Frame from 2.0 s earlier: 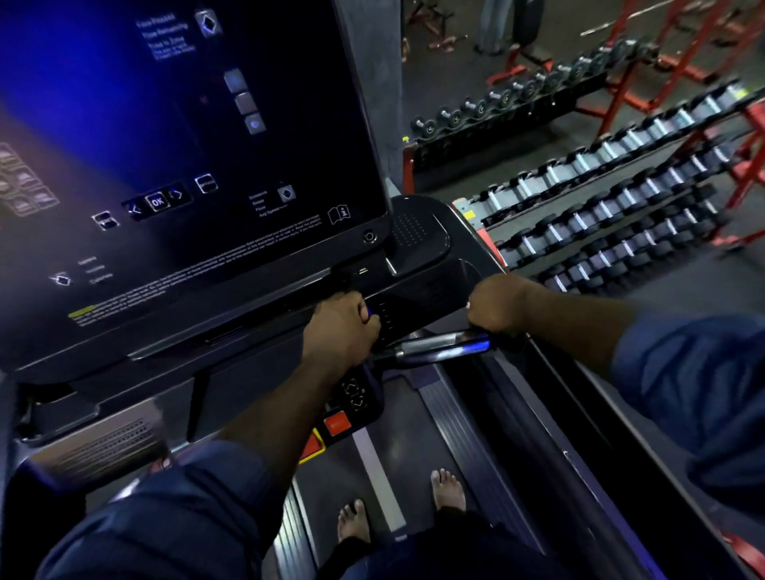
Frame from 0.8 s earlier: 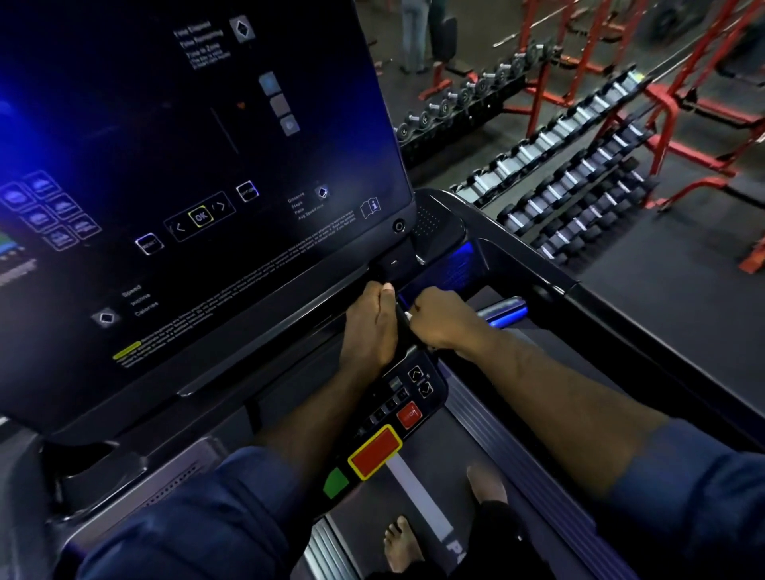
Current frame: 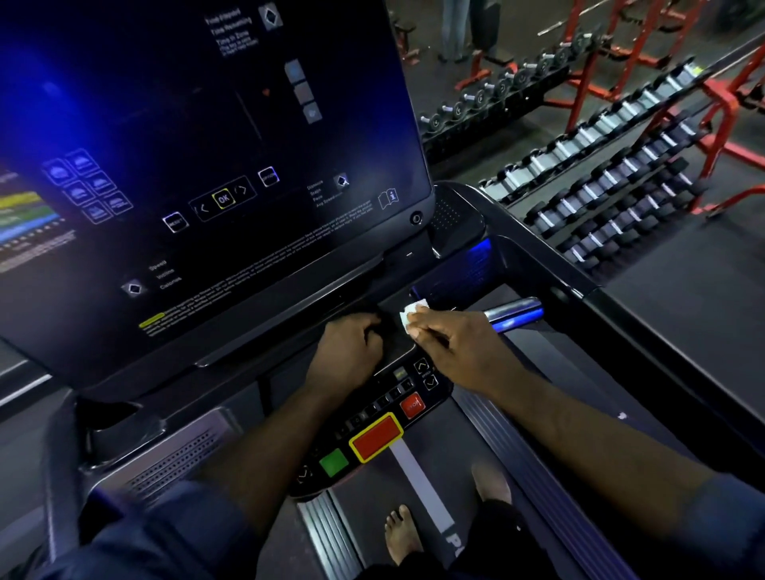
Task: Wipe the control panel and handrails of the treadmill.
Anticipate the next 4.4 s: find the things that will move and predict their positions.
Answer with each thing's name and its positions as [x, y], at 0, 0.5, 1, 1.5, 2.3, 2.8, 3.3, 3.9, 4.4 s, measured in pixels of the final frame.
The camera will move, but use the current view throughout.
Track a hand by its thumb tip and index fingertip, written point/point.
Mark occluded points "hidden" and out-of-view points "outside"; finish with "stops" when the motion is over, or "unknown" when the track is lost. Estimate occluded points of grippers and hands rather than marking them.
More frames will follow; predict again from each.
white cleaning wipe: [414, 315] [400, 330] [409, 325] [493, 310] [539, 305] [525, 312] [491, 335] [476, 349] [505, 298]
left hand: [373, 333]/[384, 324] [371, 334]/[374, 338] [384, 322]/[381, 308] [457, 311]/[462, 309] [457, 314]/[457, 317] [458, 311]/[458, 313] [461, 312]/[459, 315] [461, 311]/[460, 312] [477, 313]/[467, 305]
right hand: [414, 334]/[408, 320] [404, 340]/[391, 342] [420, 346]/[402, 325] [483, 343]/[481, 311] [529, 331]/[525, 300] [512, 334]/[514, 311] [490, 340]/[493, 330] [502, 329]/[487, 321] [540, 311]/[529, 303]

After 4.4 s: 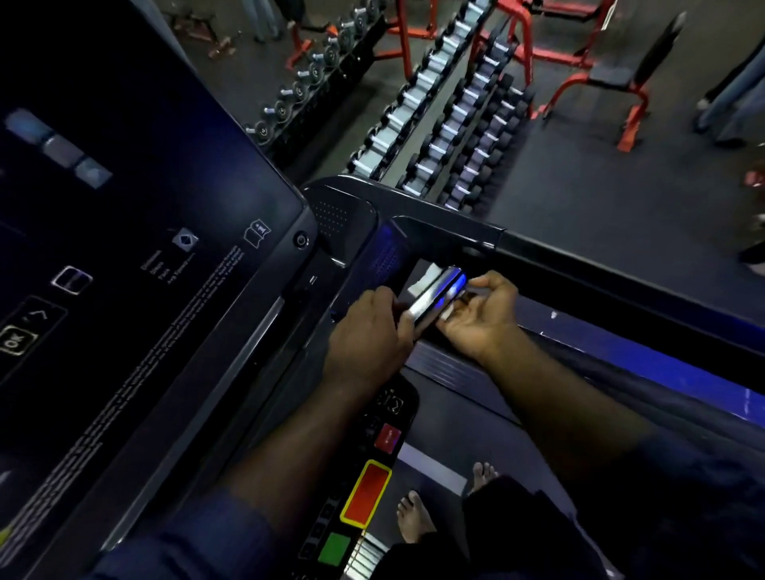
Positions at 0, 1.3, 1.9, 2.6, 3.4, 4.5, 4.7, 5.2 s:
white cleaning wipe: [427, 282] [453, 269] [446, 272] [445, 275] [483, 255] [520, 252] [502, 242] [529, 248]
left hand: [407, 312]/[394, 307] [410, 293]/[393, 289] [415, 297]/[400, 302] [452, 282]/[422, 276] [455, 231]/[441, 234] [491, 217]/[480, 223] stops
right hand: [464, 283]/[450, 276] [445, 293]/[438, 271] [446, 286]/[440, 265] [463, 284]/[442, 272] [499, 248]/[480, 237] [527, 256]/[521, 237] [511, 248]/[505, 234] [538, 262]/[536, 231]

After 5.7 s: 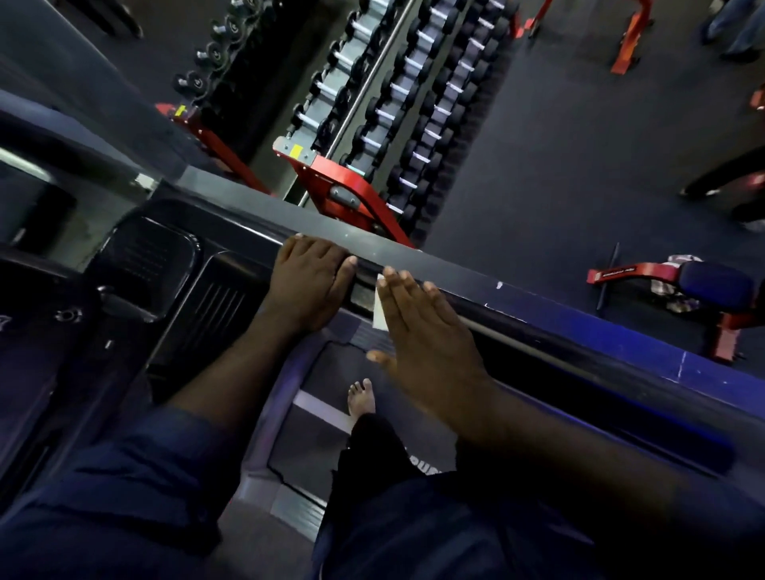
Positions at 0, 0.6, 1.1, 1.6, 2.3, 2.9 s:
white cleaning wipe: [381, 307] [443, 337] [492, 358] [555, 396] [663, 444] [712, 456]
left hand: [347, 259]/[339, 266] [377, 276]/[361, 274] [414, 322]/[397, 278] [465, 377]/[438, 302] [546, 416]/[516, 330] [611, 417]/[561, 348]
right hand: [375, 352]/[392, 283] [431, 391]/[448, 313] [460, 426]/[481, 346] [502, 458]/[552, 377] [592, 494]/[668, 412] [704, 494]/[712, 430]

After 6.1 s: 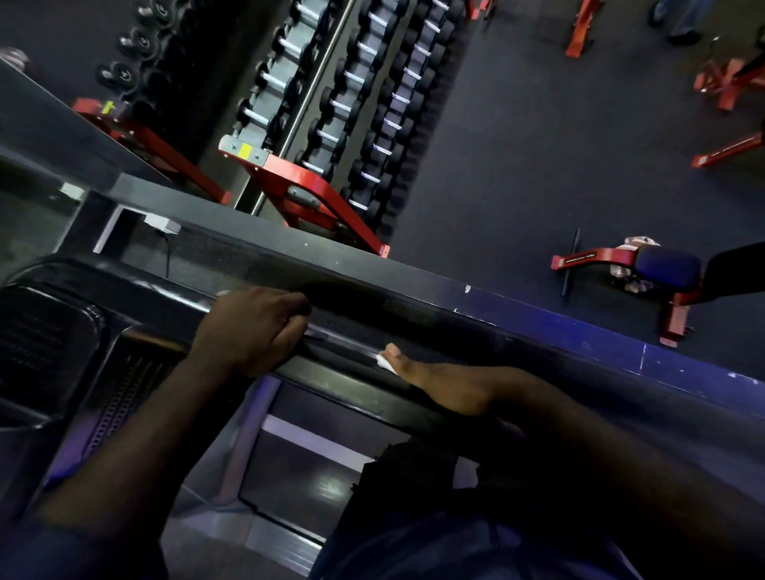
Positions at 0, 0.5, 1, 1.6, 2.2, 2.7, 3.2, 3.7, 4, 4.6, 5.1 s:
white cleaning wipe: [387, 362] [340, 340] [328, 350] [294, 412] [322, 403] [375, 418] [435, 444] [541, 476] [516, 465] [629, 515] [680, 490]
left hand: [302, 315]/[300, 318] [293, 302]/[298, 309] [279, 294]/[282, 300] [253, 417]/[267, 404] [294, 478]/[334, 426] [346, 471]/[399, 425] [386, 474]/[455, 436] [435, 499]/[489, 461] [477, 528]/[526, 481] [600, 554]/[587, 516] [690, 563]/[620, 470]
right hand: [398, 345]/[383, 348] [339, 327]/[326, 336] [323, 339]/[311, 333] [310, 421]/[272, 402] [353, 438]/[326, 406] [398, 453]/[373, 398] [464, 478]/[430, 425] [588, 517]/[570, 479] [568, 508]/[534, 465] [657, 568]/[634, 528] [698, 520]/[680, 475]

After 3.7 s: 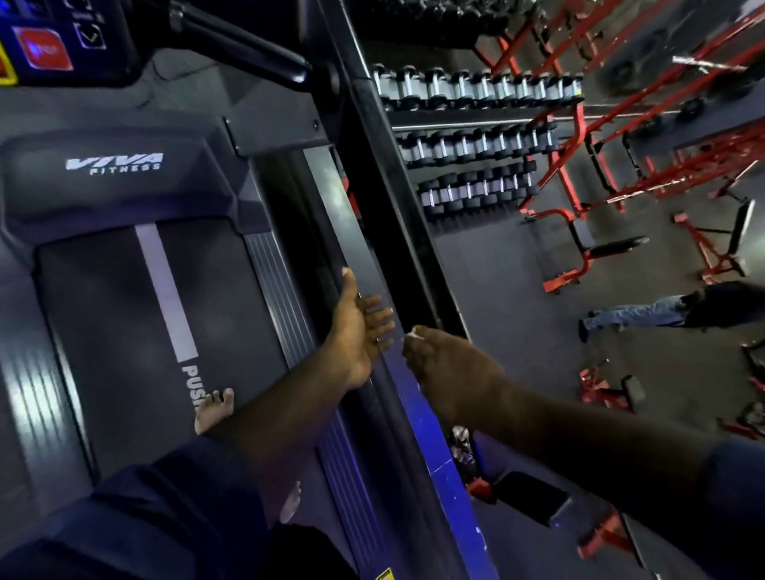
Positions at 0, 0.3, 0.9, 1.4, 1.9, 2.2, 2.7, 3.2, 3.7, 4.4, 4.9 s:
white cleaning wipe: [414, 336] [404, 319] [457, 377] [493, 391] [486, 424] [495, 421] [484, 410] [444, 377] [403, 343] [362, 243] [322, 195]
left hand: [350, 271]/[389, 303] [366, 302]/[403, 330] [451, 339]/[438, 351] [480, 405]/[482, 339] [457, 416]/[485, 383] [460, 422]/[488, 389] [464, 425]/[491, 393] [466, 428]/[484, 385] [419, 328]/[452, 302] [367, 205]/[413, 177] [344, 170]/[405, 146]
right hand: [422, 375]/[425, 358] [408, 372]/[407, 340] [444, 420]/[443, 403] [489, 412]/[496, 389] [512, 454]/[484, 401] [521, 452]/[489, 396] [486, 419]/[470, 392] [451, 424]/[457, 383] [421, 370]/[430, 337] [385, 237]/[376, 222] [369, 176]/[364, 160]

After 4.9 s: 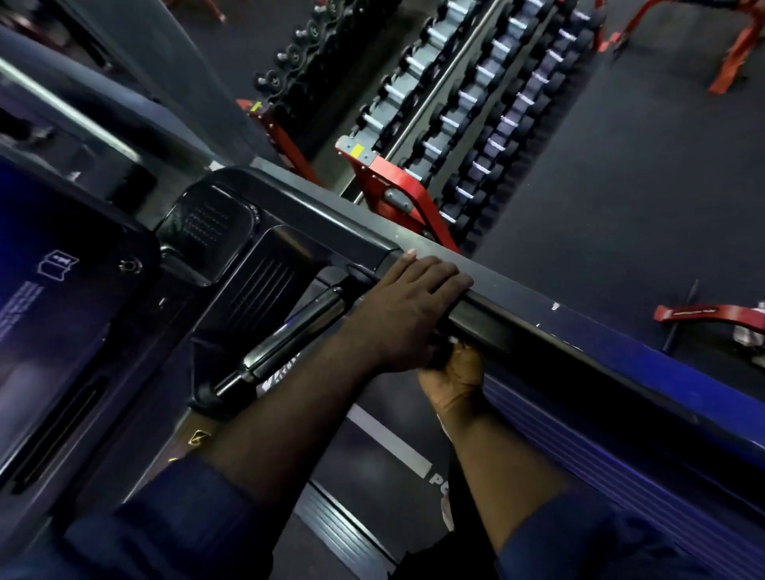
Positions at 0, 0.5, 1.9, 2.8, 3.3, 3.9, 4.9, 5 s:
white cleaning wipe: [431, 369] [363, 372] [121, 418] outside outside [72, 478] [135, 402] [138, 385]
left hand: [433, 348]/[465, 275] [316, 349]/[301, 311] [95, 567]/[81, 518] outside outside [15, 526]/[57, 494] [116, 484]/[108, 444] [114, 485]/[108, 446]
right hand: [454, 314]/[436, 299] [361, 356]/[344, 358] [68, 506]/[146, 410] outside outside [42, 567]/[77, 473] [107, 461]/[151, 375] [108, 445]/[155, 360]

